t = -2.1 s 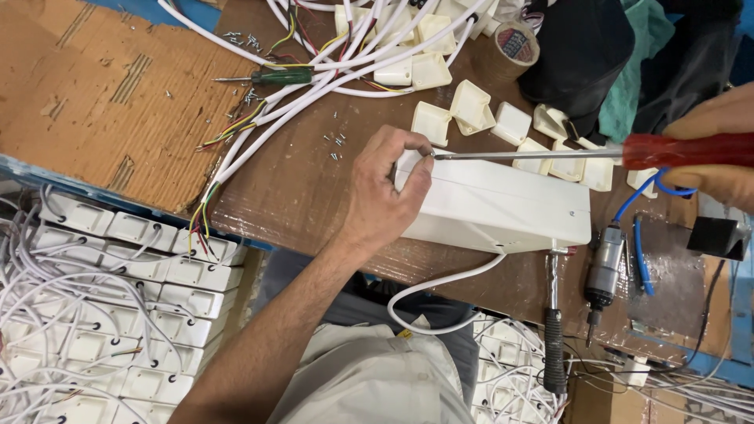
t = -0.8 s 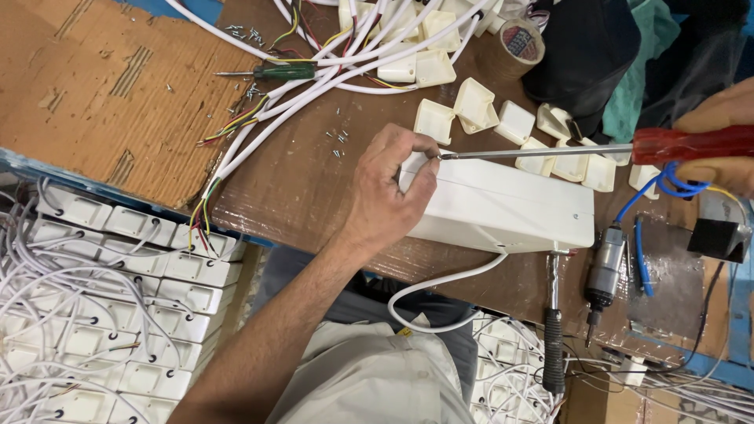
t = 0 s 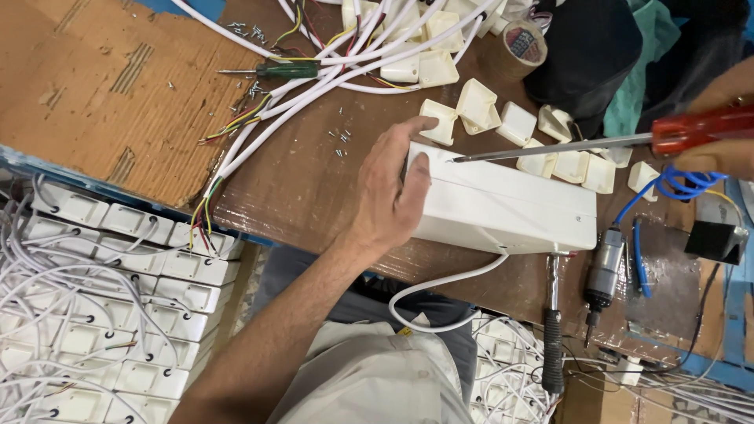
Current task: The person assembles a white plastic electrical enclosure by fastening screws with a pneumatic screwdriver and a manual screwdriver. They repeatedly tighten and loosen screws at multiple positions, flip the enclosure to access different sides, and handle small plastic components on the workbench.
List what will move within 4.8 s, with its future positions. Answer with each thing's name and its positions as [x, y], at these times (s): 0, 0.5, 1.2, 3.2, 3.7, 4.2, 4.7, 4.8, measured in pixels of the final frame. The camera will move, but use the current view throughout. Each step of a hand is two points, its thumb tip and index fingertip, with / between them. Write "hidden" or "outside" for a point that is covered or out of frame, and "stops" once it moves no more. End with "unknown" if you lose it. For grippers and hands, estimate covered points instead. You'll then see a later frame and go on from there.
white rectangular enclosure with cable: [500, 205] [501, 206] [502, 202] [533, 212] [529, 223] [501, 240] [513, 232] [511, 227]
red-handled screwdriver: [660, 137] [633, 148] [601, 121] [560, 113] [478, 176] [490, 194] [562, 176] [542, 170]
left hand: [423, 165]/[433, 125] [417, 152]/[436, 149] [423, 149]/[442, 144] [435, 152]/[459, 153] [432, 159]/[453, 156] [421, 174]/[447, 149] [424, 167]/[446, 160] [424, 163]/[447, 157]
right hand: [688, 159]/[672, 123] [673, 163]/[646, 124] [636, 152]/[620, 117] [747, 164]/[745, 166] [640, 115]/[665, 138] [586, 180]/[544, 174] [607, 122]/[644, 132] [615, 128]/[647, 142]

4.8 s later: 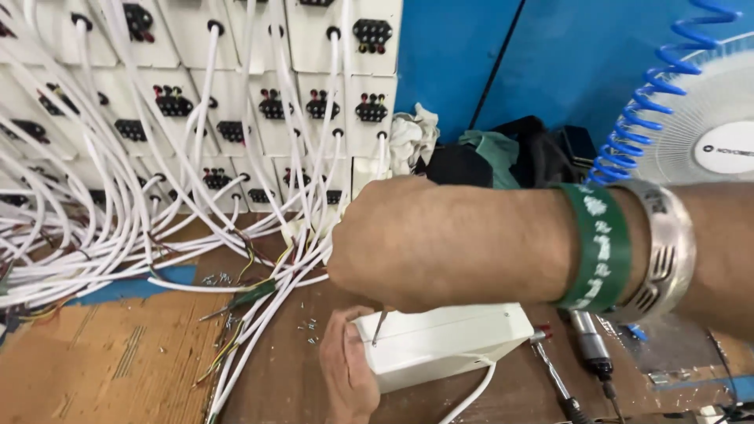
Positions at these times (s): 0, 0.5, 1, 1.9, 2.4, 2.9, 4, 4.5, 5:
red-handled screwdriver: [379, 324] [391, 315] [403, 306] [416, 317] [411, 264] [400, 247] [380, 298] [392, 284] [385, 288]
right hand: [403, 283]/[422, 282] [400, 287]/[408, 305] [452, 265]/[463, 260] [413, 312]/[424, 284] [422, 265]/[425, 246] [432, 262]/[412, 237] [388, 246]/[409, 243] [413, 286]/[409, 274] [363, 174]/[423, 215]

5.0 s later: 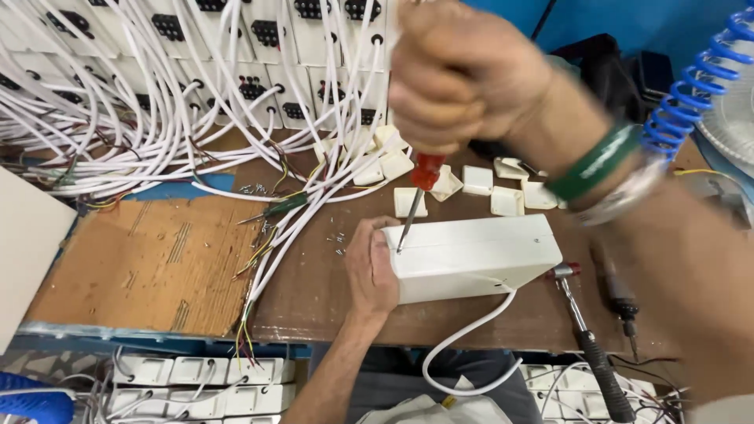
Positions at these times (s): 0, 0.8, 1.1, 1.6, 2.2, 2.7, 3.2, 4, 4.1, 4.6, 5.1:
white rectangular enclosure with cable: [469, 258] [444, 257] [448, 261] [451, 255] [450, 252] [445, 254] [461, 253] [447, 252] [447, 246] [445, 254] [450, 248]
red-handled screwdriver: [426, 171] [421, 170] [467, 191] [422, 177] [425, 171] [411, 172] [510, 208] [573, 230] stops
silver pneumatic screwdriver: [617, 290] [617, 290] [617, 290] [617, 290] [617, 290] [617, 290] [617, 290] [629, 259] [632, 256] [561, 174] [414, 151]
left hand: [379, 238]/[396, 225] [367, 237]/[380, 221] [361, 227]/[392, 229] [360, 226]/[391, 226] [363, 226]/[394, 226] [360, 225]/[390, 227] [360, 236]/[388, 231] [414, 251]/[375, 230] [380, 230]/[378, 219] [359, 230]/[388, 226] [356, 227]/[384, 225]
right hand: [414, 23]/[479, 89] [405, 38]/[403, 101] [431, 113]/[409, 153] [381, 86]/[401, 131] [432, 69]/[447, 119] [396, 83]/[420, 117] [655, 140]/[652, 161] [595, 277]/[646, 250] [609, 272]/[654, 248] [545, 156]/[539, 136] [390, 171]/[388, 139]

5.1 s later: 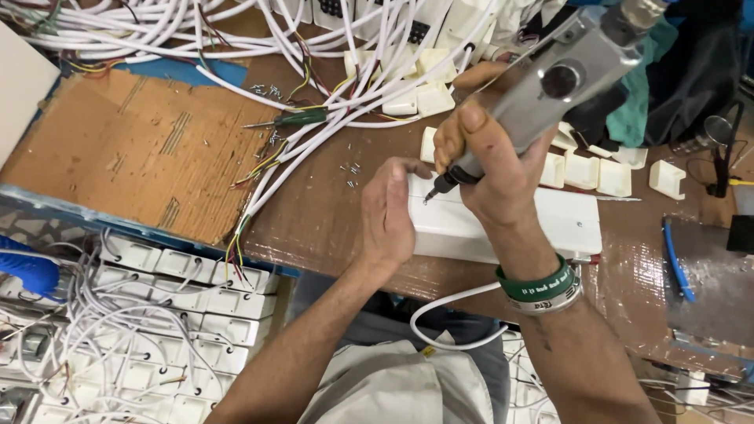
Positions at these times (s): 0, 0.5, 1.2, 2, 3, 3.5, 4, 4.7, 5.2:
white rectangular enclosure with cable: [501, 221] [498, 225] [498, 224] [499, 223] [478, 226] [479, 225] [473, 263] [465, 295] [468, 280]
silver pneumatic screwdriver: [536, 100] [537, 113] [513, 107] [502, 117] [661, 280] [623, 275] [624, 284] stops
left hand: [398, 174]/[426, 177] [396, 177]/[425, 180] [399, 178]/[425, 180] [392, 175]/[418, 178] [397, 182]/[419, 178] [406, 187]/[411, 175] [375, 263]/[384, 262] [399, 320]/[386, 260] [382, 283]/[371, 243]
right hand: [467, 117]/[474, 73] [470, 122]/[476, 76] [442, 134]/[438, 95] [431, 174]/[418, 129] [627, 288]/[669, 272] [609, 292]/[642, 278] [553, 278]/[522, 280] [526, 337]/[539, 288] [524, 325]/[537, 284]

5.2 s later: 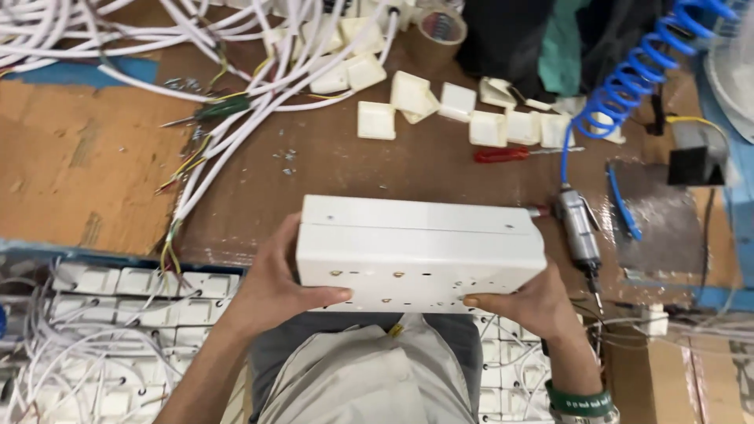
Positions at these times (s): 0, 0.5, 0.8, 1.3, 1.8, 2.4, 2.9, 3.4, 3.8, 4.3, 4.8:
white rectangular enclosure with cable: [419, 254] [392, 270] [386, 271] [351, 228] [347, 185] [350, 187] [344, 195] [332, 189] stops
small white square plastic cover: [488, 128] [488, 128] [488, 128] [488, 128] [488, 128] [488, 128] [499, 125] [488, 201] [494, 177] [406, 161] [412, 155]
left hand: [323, 273]/[312, 231] [311, 233]/[318, 234] [291, 228]/[313, 235] [234, 151]/[276, 210] [282, 190]/[260, 195] [386, 245]/[415, 152] [381, 245]/[406, 163] [474, 226]/[473, 163] [476, 200]/[477, 162] [394, 197]/[409, 126] [448, 190]/[410, 121]
right hand: [476, 292]/[488, 249] [484, 282]/[487, 261] [501, 267]/[497, 258] [461, 255]/[467, 281] [425, 271]/[427, 300] [492, 253]/[498, 243] [491, 143]/[491, 139] [521, 204]/[514, 178] [470, 219]/[517, 160] [503, 245]/[533, 187] [400, 259]/[435, 184]

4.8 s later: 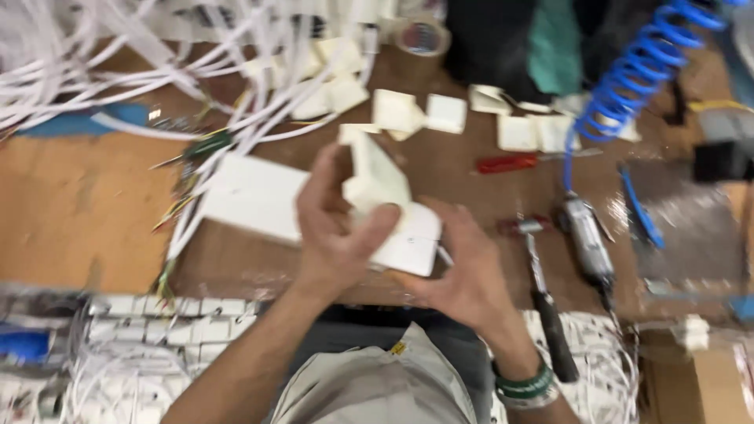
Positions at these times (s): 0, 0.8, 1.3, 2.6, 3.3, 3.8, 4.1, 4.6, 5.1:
white rectangular enclosure with cable: [320, 214] [408, 201] [390, 196] [394, 196] [382, 183] stops
small white square plastic cover: [375, 179] [205, 219] hidden hidden hidden [446, 327] [433, 323] [425, 320] [432, 337]
left hand: [416, 213]/[372, 144] [222, 206]/[227, 192] [255, 157]/[255, 159] [259, 181]/[244, 176] [449, 328]/[436, 313] [457, 327]/[457, 306] [442, 329]/[443, 311] [431, 309]/[439, 293] [423, 300]/[441, 309]
right hand: [386, 281]/[420, 199] [455, 267]/[506, 201] [425, 258]/[482, 195] [432, 265]/[486, 198] [463, 308]/[424, 308] [516, 202]/[507, 188] [491, 184]/[482, 173] [485, 191]/[484, 183] [484, 193]/[484, 180]

